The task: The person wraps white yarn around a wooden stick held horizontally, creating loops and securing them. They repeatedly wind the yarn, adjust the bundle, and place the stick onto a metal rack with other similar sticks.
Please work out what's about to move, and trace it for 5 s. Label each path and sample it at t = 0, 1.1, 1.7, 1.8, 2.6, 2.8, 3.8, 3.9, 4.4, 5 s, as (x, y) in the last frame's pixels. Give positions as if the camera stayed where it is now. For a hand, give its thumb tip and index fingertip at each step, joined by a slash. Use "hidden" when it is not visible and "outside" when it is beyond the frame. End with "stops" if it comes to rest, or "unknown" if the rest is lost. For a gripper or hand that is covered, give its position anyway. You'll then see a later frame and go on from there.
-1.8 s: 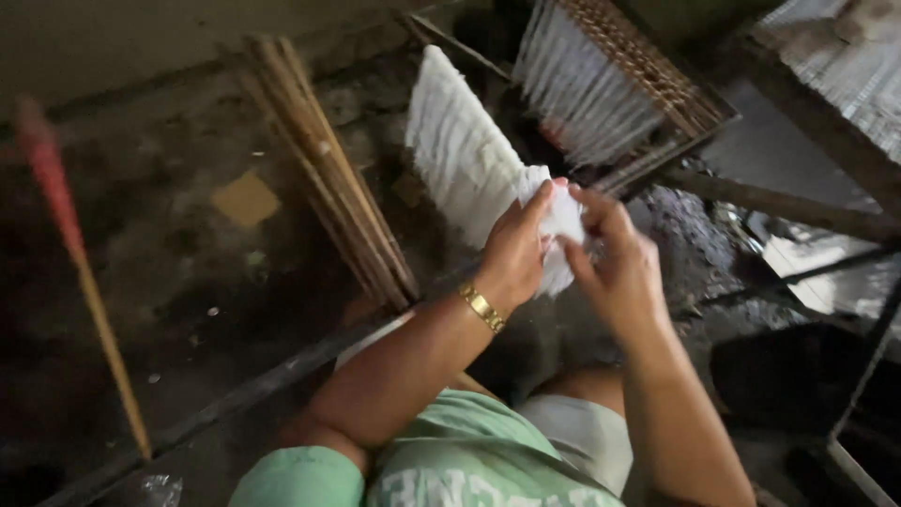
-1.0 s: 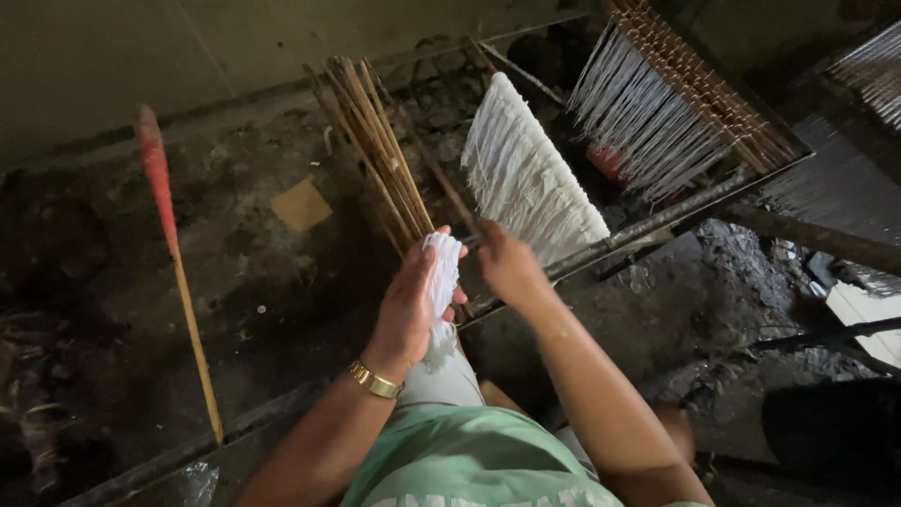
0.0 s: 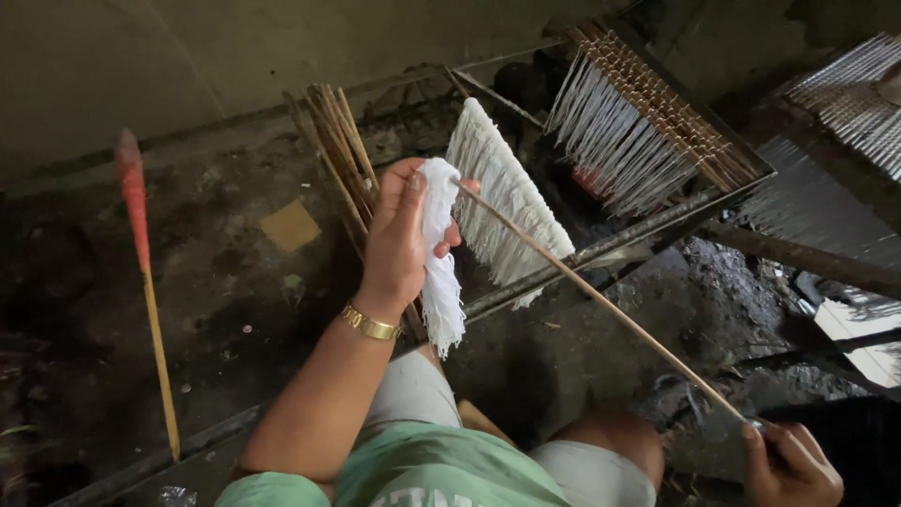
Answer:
bundle of white yarn strands: (441, 261) (455, 247) (480, 251) (472, 246) (512, 226) (582, 254) (614, 249) (608, 248) stops
thin wooden stick: (598, 299) (599, 313) (561, 261) (551, 249) (560, 217) (541, 185) (583, 156) (579, 156) (568, 159) (563, 148)
left hand: (418, 179)/(433, 176) (466, 205)/(465, 183) (462, 184)/(477, 187) (444, 189)/(456, 179) (499, 163)/(524, 168) (564, 185)/(592, 182) (635, 206)/(638, 194) (616, 191)/(623, 182) (598, 194)/(600, 192) (590, 179)/(593, 186)
right hand: (745, 423)/(752, 433) (716, 419)/(713, 430) (736, 355)/(732, 361) (779, 321)/(770, 336) (680, 293)/(682, 290) (666, 269)/(670, 256) (657, 197)/(675, 187) (656, 196)/(673, 190) (647, 199)/(666, 193) (646, 197)/(671, 191)

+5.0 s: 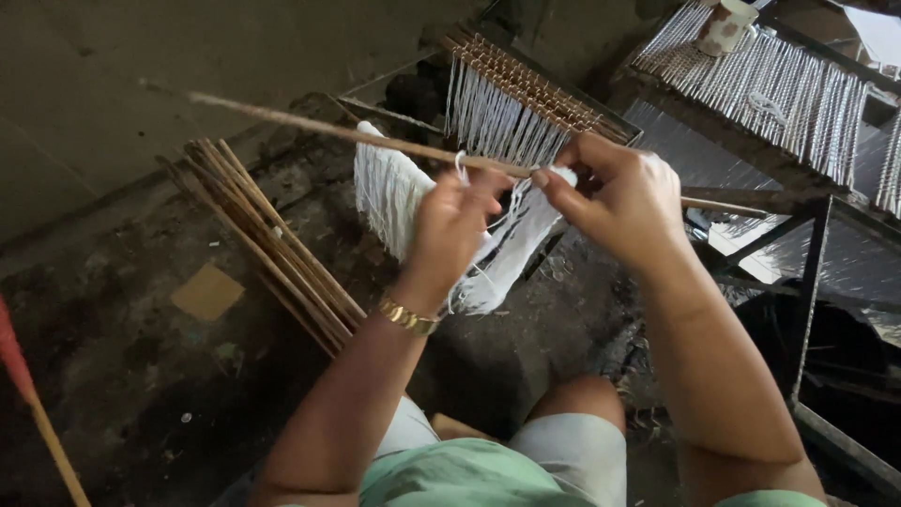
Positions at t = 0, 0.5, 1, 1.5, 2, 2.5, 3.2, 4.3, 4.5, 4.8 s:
bundle of white yarn strands: (521, 242) (524, 243) (516, 238) (536, 227) (541, 234) (510, 249) (588, 206) (621, 188) (640, 159) (631, 177)
thin wooden stick: (458, 158) (461, 153) (457, 161) (482, 145) (496, 142) (486, 134) (551, 102) (609, 77) (658, 30) (611, 60)
left hand: (488, 182)/(493, 186) (437, 158)/(462, 170) (514, 199)/(503, 200) (463, 175)/(458, 162) (463, 162)/(455, 157) (354, 115)/(377, 129) (343, 124)/(364, 138) (497, 149)/(486, 117) (486, 218)/(476, 184) (545, 220)/(534, 237)
right hand: (541, 186)/(560, 175) (535, 186)/(559, 174) (549, 164)/(543, 164) (553, 168)/(572, 152) (590, 158)/(569, 157) (547, 158)/(560, 163) (640, 115)/(654, 105) (668, 88)/(684, 85) (696, 40)/(723, 48) (688, 78)/(689, 67)

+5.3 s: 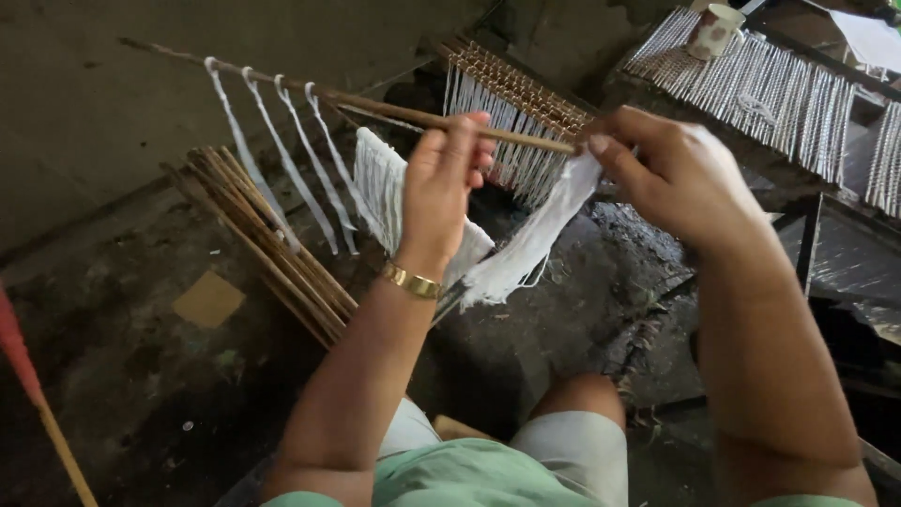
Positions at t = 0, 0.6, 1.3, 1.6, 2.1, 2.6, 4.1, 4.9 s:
bundle of white yarn strands: (538, 232) (525, 226) (533, 232) (528, 234) (523, 231) (534, 222) (597, 172) (542, 236)
thin wooden stick: (443, 123) (400, 107) (364, 113) (349, 122) (339, 111) (346, 109) (523, 21) (335, 97)
left hand: (480, 132)/(497, 125) (532, 166)/(531, 173) (463, 155)/(481, 152) (497, 169)/(509, 173) (506, 181)/(510, 177) (420, 145)/(441, 140) (429, 190)/(435, 200) (496, 162)/(514, 163)
right hand: (596, 143)/(588, 154) (554, 148)/(559, 151) (534, 157)/(563, 172) (541, 158)/(559, 170) (538, 164)/(560, 162) (579, 156)/(570, 156) (651, 50)/(662, 44) (568, 159)/(569, 151)

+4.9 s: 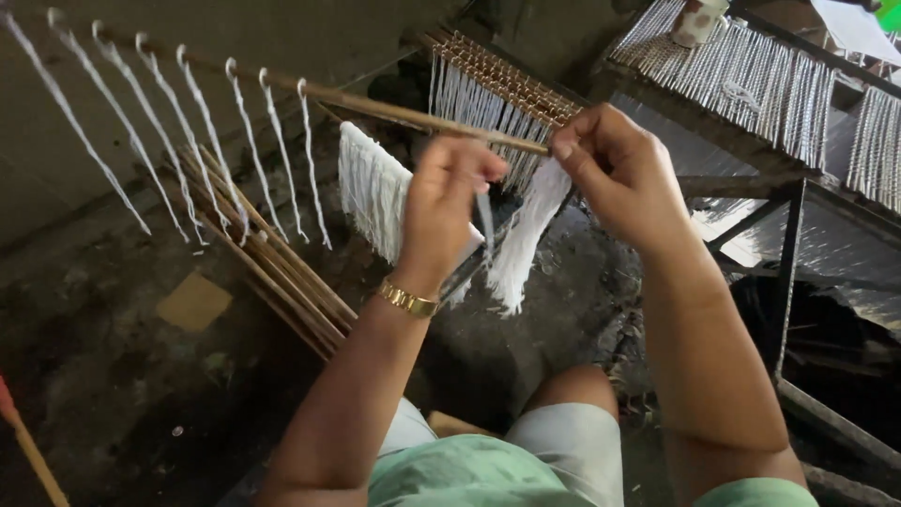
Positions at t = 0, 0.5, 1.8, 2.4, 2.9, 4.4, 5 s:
bundle of white yarn strands: (529, 230) (510, 234) (503, 234) (505, 229) (509, 230) (531, 176) (511, 199)
thin wooden stick: (310, 90) (283, 99) (283, 83) (282, 75) (260, 89) (376, 23) (253, 76)
left hand: (481, 155)/(499, 155) (499, 168)/(509, 171) (488, 166)/(493, 173) (503, 182)/(487, 162) (460, 166)/(459, 160) (332, 174)/(368, 206) (505, 158)/(508, 154)
right hand: (554, 151)/(555, 142) (559, 158)/(540, 144) (529, 161)/(526, 148) (526, 154)/(524, 148) (529, 160)/(532, 155) (569, 74)/(573, 76) (538, 110)/(535, 120)

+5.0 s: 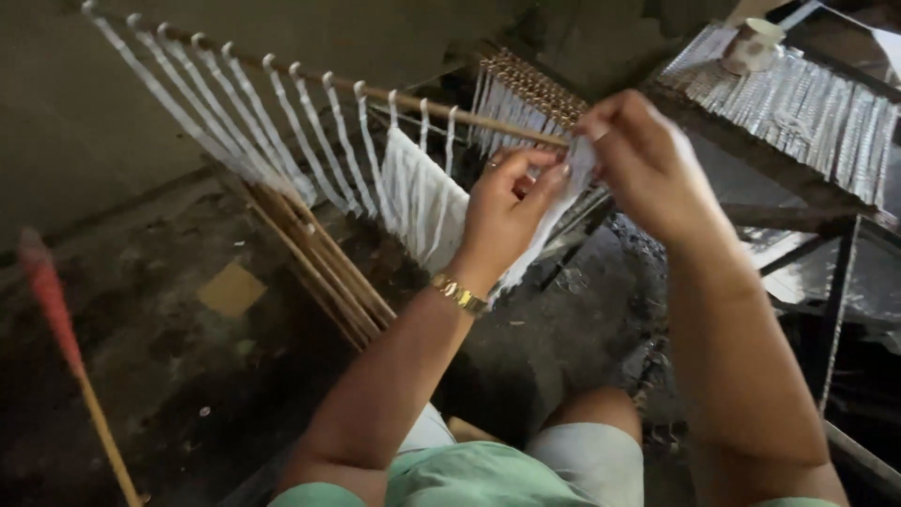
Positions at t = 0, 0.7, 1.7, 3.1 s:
bundle of white yarn strands: (556, 208) (534, 234) (528, 239) (509, 258)
thin wooden stick: (331, 80) (311, 96) (296, 107) (259, 140)
left hand: (553, 168)/(556, 165) (511, 165)/(518, 177) (508, 170)/(517, 171) (420, 170)/(436, 166)
right hand: (591, 125)/(586, 134) (573, 168)/(564, 152) (560, 178)/(547, 169) (495, 177)/(484, 162)

